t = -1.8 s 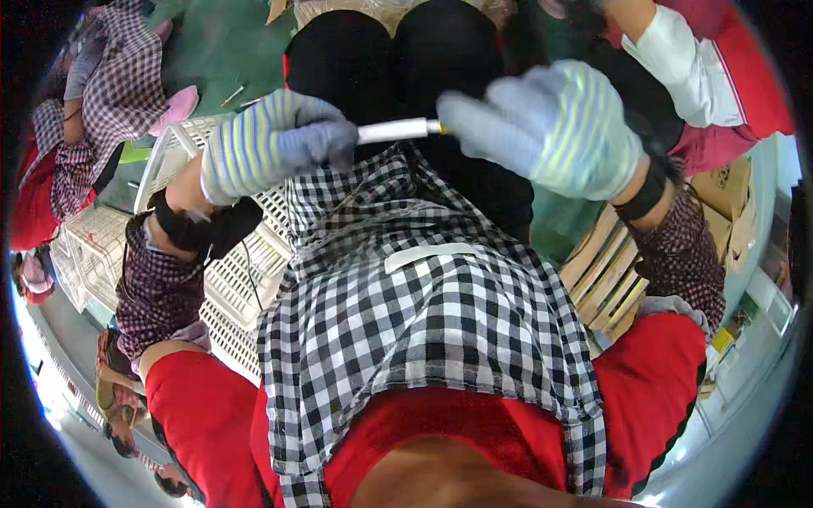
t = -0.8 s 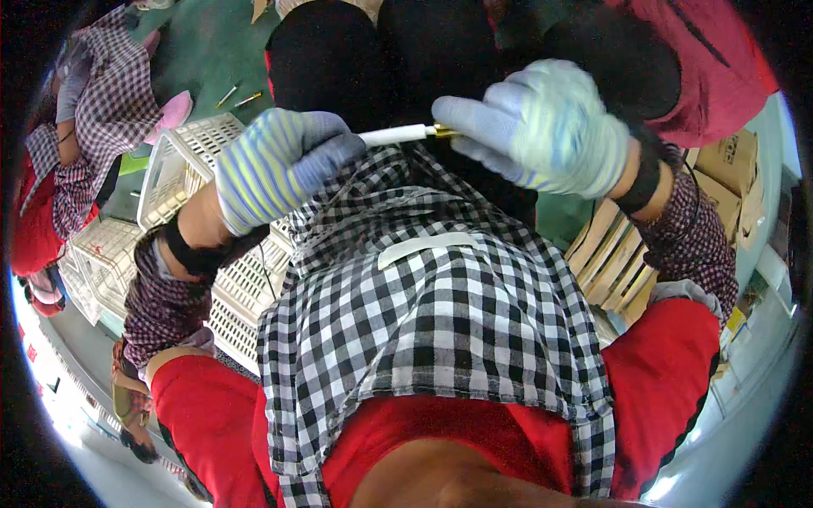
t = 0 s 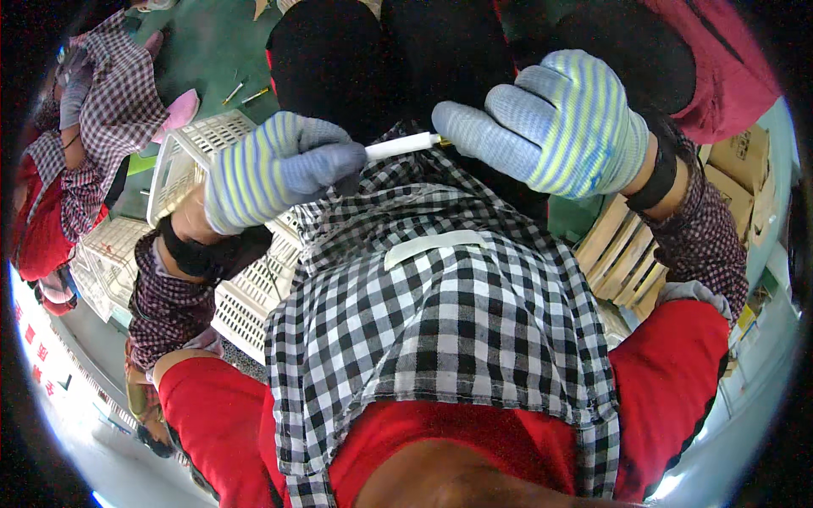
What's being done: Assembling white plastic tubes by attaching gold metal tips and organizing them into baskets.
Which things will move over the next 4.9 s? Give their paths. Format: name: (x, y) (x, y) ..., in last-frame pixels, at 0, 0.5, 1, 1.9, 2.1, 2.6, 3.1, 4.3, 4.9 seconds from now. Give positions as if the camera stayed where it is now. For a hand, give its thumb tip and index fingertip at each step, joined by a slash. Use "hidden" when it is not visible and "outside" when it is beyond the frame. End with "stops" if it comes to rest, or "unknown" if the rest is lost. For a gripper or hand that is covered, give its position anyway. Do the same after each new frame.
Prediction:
white tube with gold tip: (401, 146) (390, 130) (374, 121) (355, 120) (341, 100) (172, 167) (221, 195) hidden hidden
gold-tipped metal piece: hidden hidden hidden hidden hidden hidden hidden (389, 229) outside
left hand: (353, 148)/(347, 167) (349, 153)/(329, 153) (333, 128)/(309, 123) (317, 136)/(289, 141) (302, 116)/(277, 110) (172, 197)/(164, 183) (223, 206)/(220, 199) (267, 136)/(264, 107) (283, 14)/outside
right hand: (478, 149)/(457, 114) (463, 146)/(457, 129) (433, 135)/(427, 128) (437, 129)/(417, 99) (406, 94)/(406, 114) outside outside (444, 246)/(444, 214) outside

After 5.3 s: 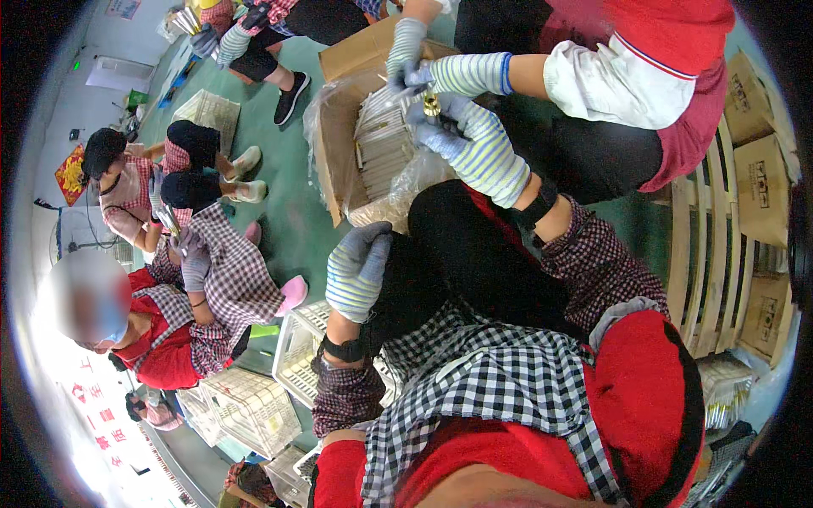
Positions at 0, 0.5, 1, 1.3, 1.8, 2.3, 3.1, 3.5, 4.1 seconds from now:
gold-tipped metal piece: (431, 107) (479, 168) (500, 174) (479, 204) (489, 179) (429, 211) (433, 271) (430, 244) (377, 153)
white plastic tube: hidden hidden hidden hidden (351, 173) (393, 222) (409, 277) (389, 260) (332, 181)
left hand: (382, 240)/(384, 228) (354, 203)/(363, 202) (422, 168)/(419, 172) (427, 172)/(426, 170) (338, 123)/(347, 117) (385, 238)/(395, 217) (406, 291)/(411, 279) (375, 279)/(383, 270) (316, 223)/(299, 206)
right hand: (417, 135)/(412, 119) (473, 188)/(470, 179) (483, 205)/(484, 191) (472, 223)/(475, 208) (492, 200)/(491, 180) (449, 216)/(431, 189) (458, 260)/(440, 247) (454, 245)/(432, 230) (382, 157)/(385, 162)

